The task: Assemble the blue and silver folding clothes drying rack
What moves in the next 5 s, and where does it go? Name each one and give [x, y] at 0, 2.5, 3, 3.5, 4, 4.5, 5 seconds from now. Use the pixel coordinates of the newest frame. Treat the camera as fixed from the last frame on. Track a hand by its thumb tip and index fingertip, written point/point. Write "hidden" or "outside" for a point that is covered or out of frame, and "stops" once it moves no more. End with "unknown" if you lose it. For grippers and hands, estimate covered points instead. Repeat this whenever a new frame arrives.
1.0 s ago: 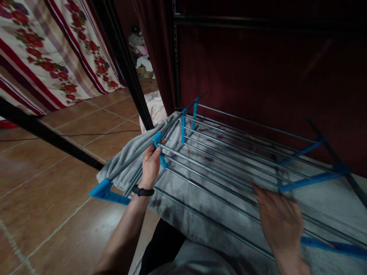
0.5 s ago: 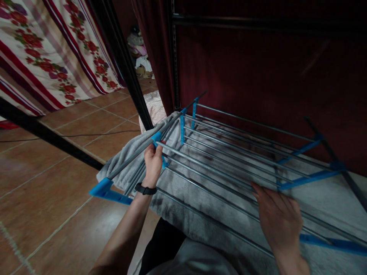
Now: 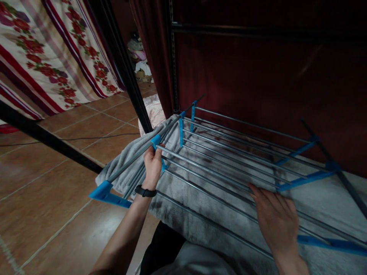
blue and silver drying rack: [228, 174] [228, 165] [224, 164] [228, 168] [227, 167] [224, 164] [218, 162]
silver metal rod: [228, 193] [224, 184] [222, 184] [231, 193] [237, 192] [222, 184] [222, 184]
right hand: [253, 195]/[249, 185] [254, 201]/[245, 187] [260, 217]/[253, 199] [254, 208]/[246, 196] [254, 206]/[251, 196] [255, 236]/[246, 223] [291, 248]/[297, 242]

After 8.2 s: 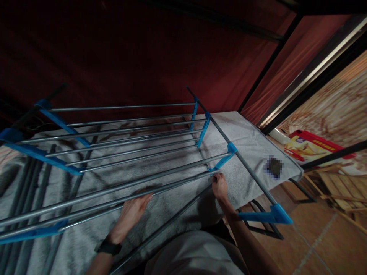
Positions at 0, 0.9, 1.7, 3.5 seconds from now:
blue and silver drying rack: [146, 157] [146, 157] [157, 164] [150, 163]
silver metal rod: [138, 196] [137, 196] [160, 190] [158, 188]
silver metal rod: [149, 196] [150, 196] [162, 194] [164, 194]
gray metal rod: [165, 224] [165, 224] [165, 224] [154, 232]
left hand: [149, 197]/[153, 195] [151, 197]/[156, 193] [151, 212]/[153, 205] [163, 227]/[172, 217]

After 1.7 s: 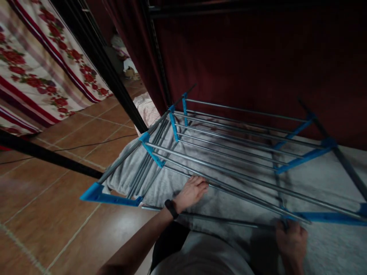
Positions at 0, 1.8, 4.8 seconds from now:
blue and silver drying rack: [224, 160] [217, 156] [222, 149]
silver metal rod: [221, 184] [227, 191] [227, 191]
gray metal rod: [206, 218] [199, 210] [263, 204]
left hand: [207, 194]/[209, 190] [209, 214]/[219, 213] [274, 170]/[283, 165]
right hand: [277, 222]/[283, 221] [292, 218]/[287, 217] [282, 185]/[282, 189]

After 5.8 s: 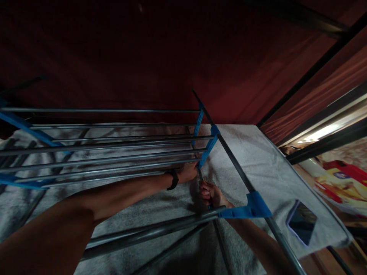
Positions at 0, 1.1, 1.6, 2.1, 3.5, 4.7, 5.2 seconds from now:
blue and silver drying rack: [138, 170] [134, 175] [131, 181] [127, 184] [124, 185] [127, 189] [127, 189]
silver metal rod: [146, 233] [146, 233] [146, 233] [146, 233] outside outside outside
right hand: [200, 182]/[204, 189] [209, 192]/[203, 188] [217, 204]/[215, 202] [217, 232]/[214, 220] [211, 230]/[212, 222] [233, 242]/[229, 230] unknown

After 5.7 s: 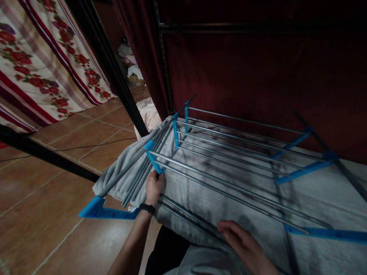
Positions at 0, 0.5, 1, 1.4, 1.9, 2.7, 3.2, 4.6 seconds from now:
left hand: [162, 175]/[162, 174] [163, 175]/[162, 176] [164, 173]/[162, 175] [166, 181]/[162, 181] [228, 205]/[238, 200] [238, 204]/[244, 201] [240, 204]/[244, 201] [242, 197]/[250, 195]
right hand: [223, 225]/[215, 224] [189, 229]/[183, 227] [204, 221]/[200, 222] [260, 230]/[255, 229] [300, 234]/[309, 229] [299, 232]/[302, 225] [297, 231]/[301, 224] [318, 226]/[315, 223]

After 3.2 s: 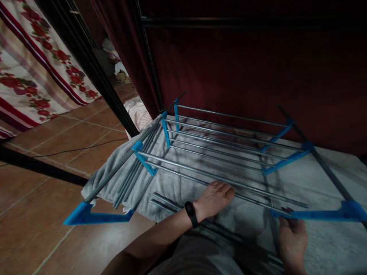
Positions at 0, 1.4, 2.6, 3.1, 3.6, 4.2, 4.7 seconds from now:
silver metal rod: [206, 184] [212, 181] [216, 186] [214, 188] [217, 186] [215, 186] [208, 181]
left hand: [228, 196]/[232, 193] [229, 190]/[237, 187] [227, 194]/[233, 192] [225, 193]/[231, 191] [147, 172]/[144, 168] [143, 163]/[148, 162] [143, 161]/[147, 164]
right hand: [279, 216]/[283, 210] [295, 210]/[294, 207] unknown

